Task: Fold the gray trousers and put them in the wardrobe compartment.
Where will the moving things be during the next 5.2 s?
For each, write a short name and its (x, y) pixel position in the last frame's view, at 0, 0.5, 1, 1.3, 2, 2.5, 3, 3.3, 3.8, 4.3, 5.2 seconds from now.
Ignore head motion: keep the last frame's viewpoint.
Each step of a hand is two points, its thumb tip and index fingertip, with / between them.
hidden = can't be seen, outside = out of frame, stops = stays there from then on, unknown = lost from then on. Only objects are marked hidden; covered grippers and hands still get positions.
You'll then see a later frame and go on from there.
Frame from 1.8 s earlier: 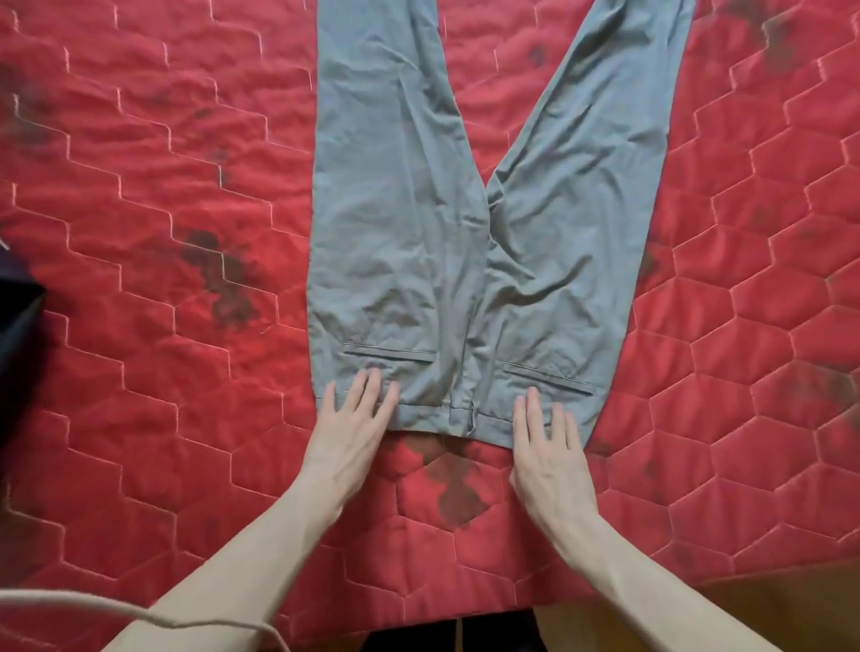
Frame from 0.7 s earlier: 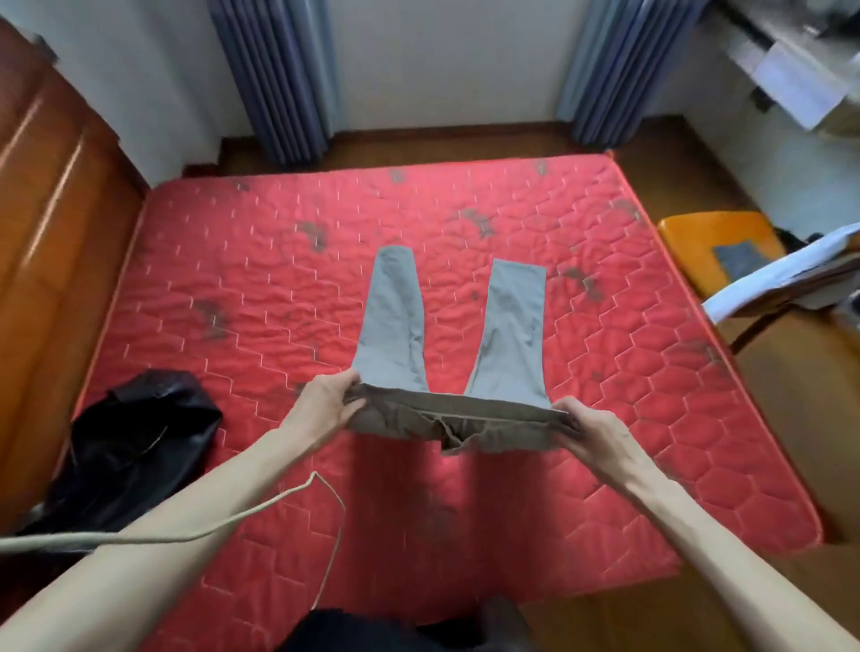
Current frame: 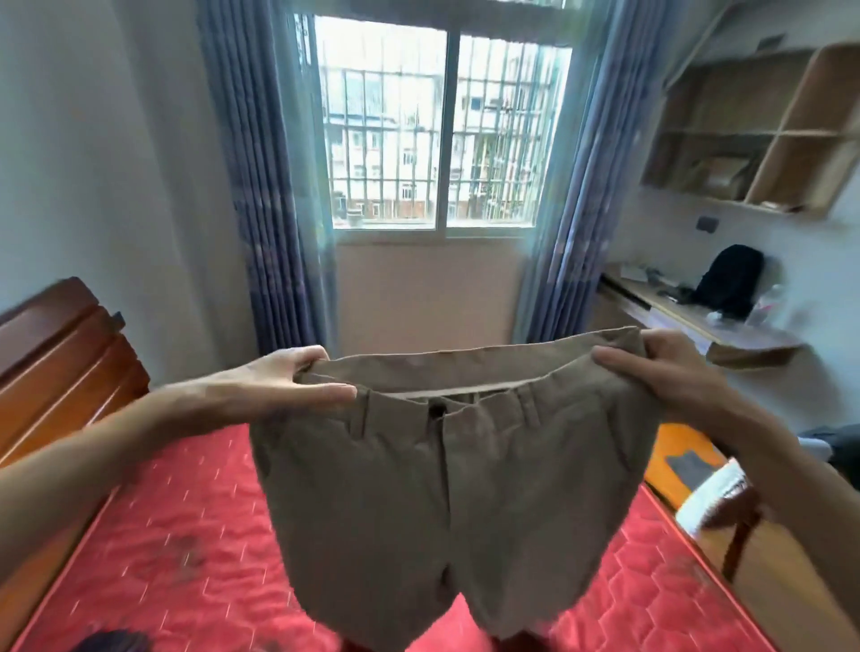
gray trousers: (450, 491) (473, 384) (505, 369) (468, 384) (464, 399) (484, 410) (503, 424) (473, 414) (397, 349) (415, 307) (429, 605)
left hand: (357, 386)/(335, 393) (338, 227)/(339, 231) (486, 235)/(490, 241) (493, 243)/(505, 248) (453, 240)/(460, 254) (436, 292)/(438, 262) (459, 248)/(466, 269) (418, 295)/(426, 298) (381, 192)/(375, 187) (392, 245)/(384, 229) outside
right hand: (594, 353)/(594, 365) (620, 183)/(609, 198) (577, 216)/(580, 253) (541, 261)/(511, 233) (558, 279)/(574, 232) (524, 285)/(521, 275) (580, 310)/(534, 285) (532, 290)/(486, 276) (444, 198)/(447, 198) (454, 235)/(446, 234) outside

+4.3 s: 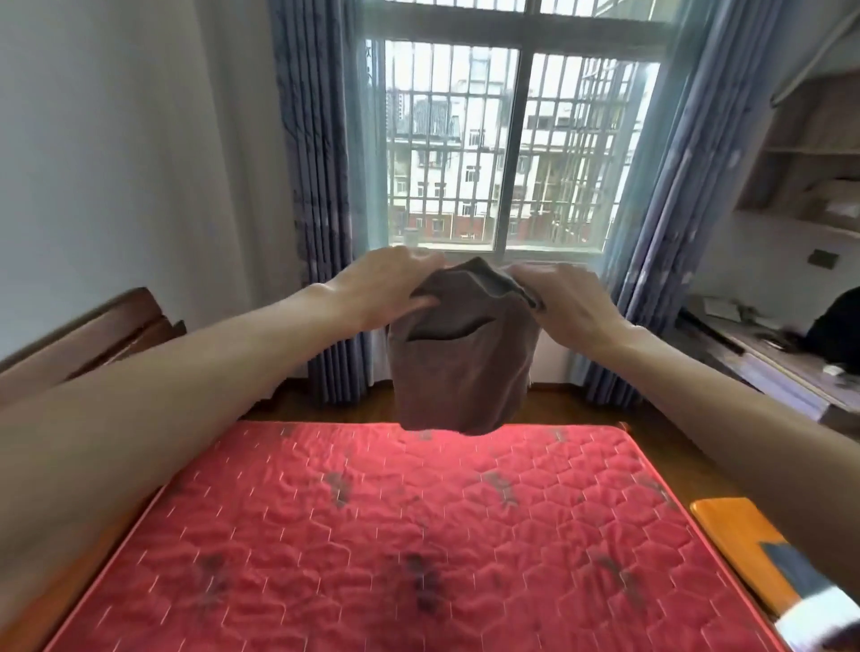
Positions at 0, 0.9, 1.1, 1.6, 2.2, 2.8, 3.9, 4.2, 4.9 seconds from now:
gray trousers: (461, 360) outside outside outside outside outside outside outside outside
left hand: (436, 299)/(428, 279) outside outside outside outside outside outside outside outside
right hand: (514, 291)/(505, 287) outside outside outside outside outside outside outside outside

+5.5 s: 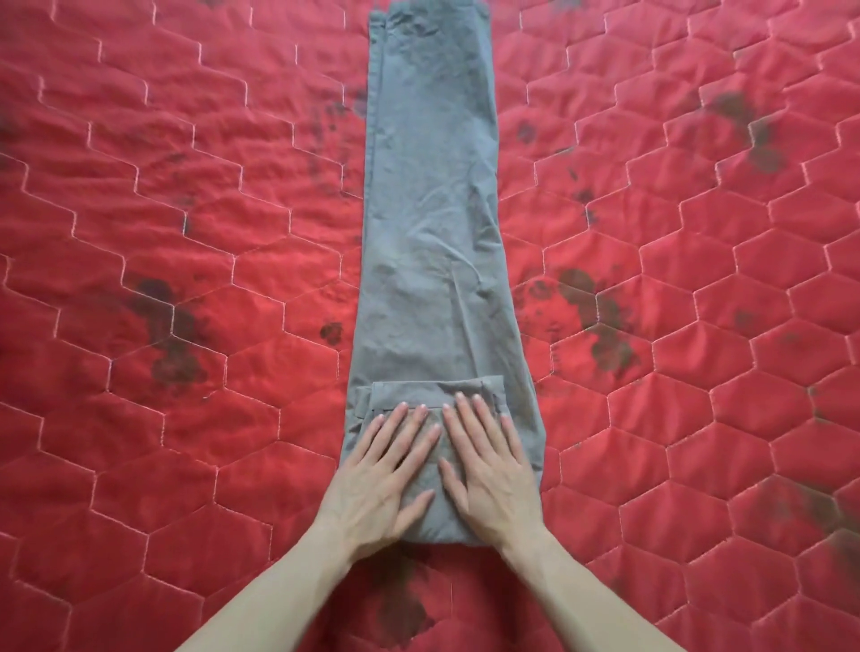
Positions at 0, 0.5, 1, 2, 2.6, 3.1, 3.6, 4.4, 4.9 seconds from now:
gray trousers: (437, 289) (435, 298) (436, 303) (438, 303) (439, 288) (437, 281) (437, 281) (438, 291) (433, 323)
left hand: (427, 487)/(428, 422) (374, 479)/(414, 427) (356, 445)/(396, 408) (362, 402)/(381, 411) (371, 362)/(362, 355) (430, 377)/(422, 325) (434, 392)/(426, 331) (384, 451)/(423, 379) (380, 430)/(396, 424)
right hand: (448, 456)/(455, 406) (476, 467)/(457, 416) (520, 422)/(478, 407) (534, 416)/(530, 421) (542, 371)/(533, 401) (468, 364)/(481, 321) (467, 371)/(481, 323) (534, 452)/(500, 395) (567, 449)/(556, 437)

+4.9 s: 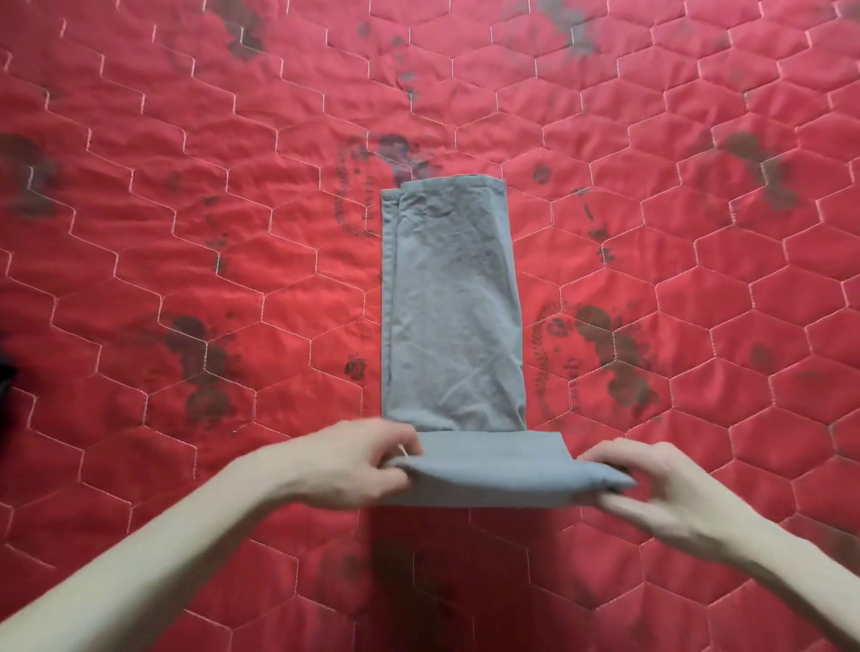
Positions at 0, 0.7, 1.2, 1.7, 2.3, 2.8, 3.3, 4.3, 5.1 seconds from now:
gray trousers: (457, 370) (457, 336) (457, 336) (459, 337) (459, 350) (461, 418) (449, 391) (446, 421) hidden
left hand: (408, 476)/(422, 469) (401, 373)/(379, 348) (435, 402)/(424, 354) (392, 457)/(422, 375) (404, 440)/(423, 402) (390, 417)/(373, 398) (409, 377)/(369, 372) (393, 388)/(380, 385) unknown
right hand: (589, 496)/(578, 484) (501, 365)/(530, 363) (486, 398)/(519, 350) (500, 449)/(509, 374) (528, 446)/(521, 403) (538, 406)/(555, 371) (496, 348)/(523, 356) (491, 411)/(498, 404) unknown

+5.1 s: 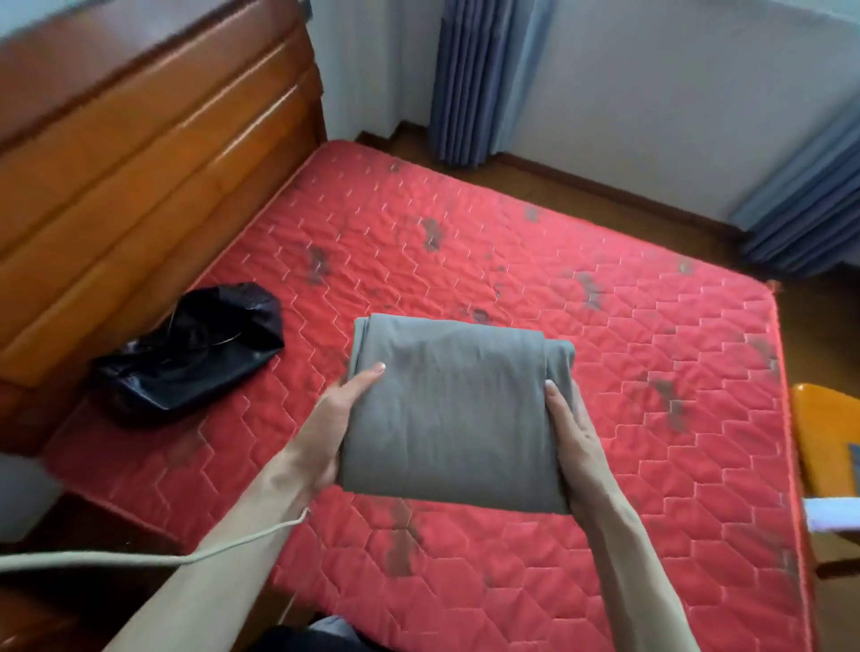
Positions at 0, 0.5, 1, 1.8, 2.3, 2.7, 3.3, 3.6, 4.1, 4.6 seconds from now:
gray trousers: (457, 413) (174, 500) outside hidden hidden hidden hidden hidden hidden hidden
left hand: (386, 371)/(412, 375) outside/(8, 494) unknown
right hand: (539, 381)/(539, 361) (221, 433)/(242, 377) outside unknown

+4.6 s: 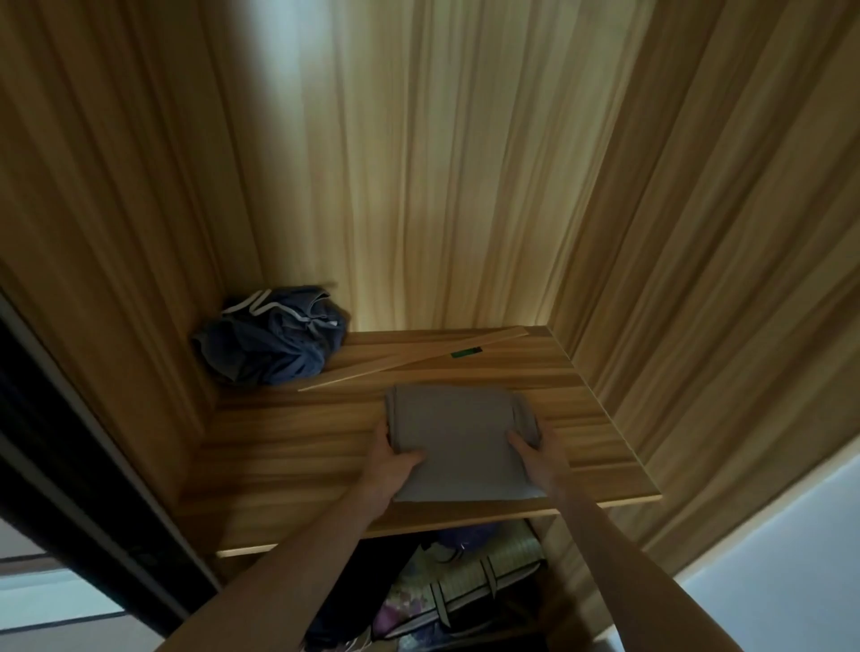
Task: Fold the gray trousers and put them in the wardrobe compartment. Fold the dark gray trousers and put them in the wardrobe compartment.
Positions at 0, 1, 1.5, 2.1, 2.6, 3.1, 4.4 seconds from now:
left hand: (426, 452)/(397, 418) (433, 476)/(423, 442) (275, 616)/(270, 558) unknown
right hand: (506, 433)/(520, 413) (484, 456)/(497, 430) (364, 560)/(391, 500) unknown

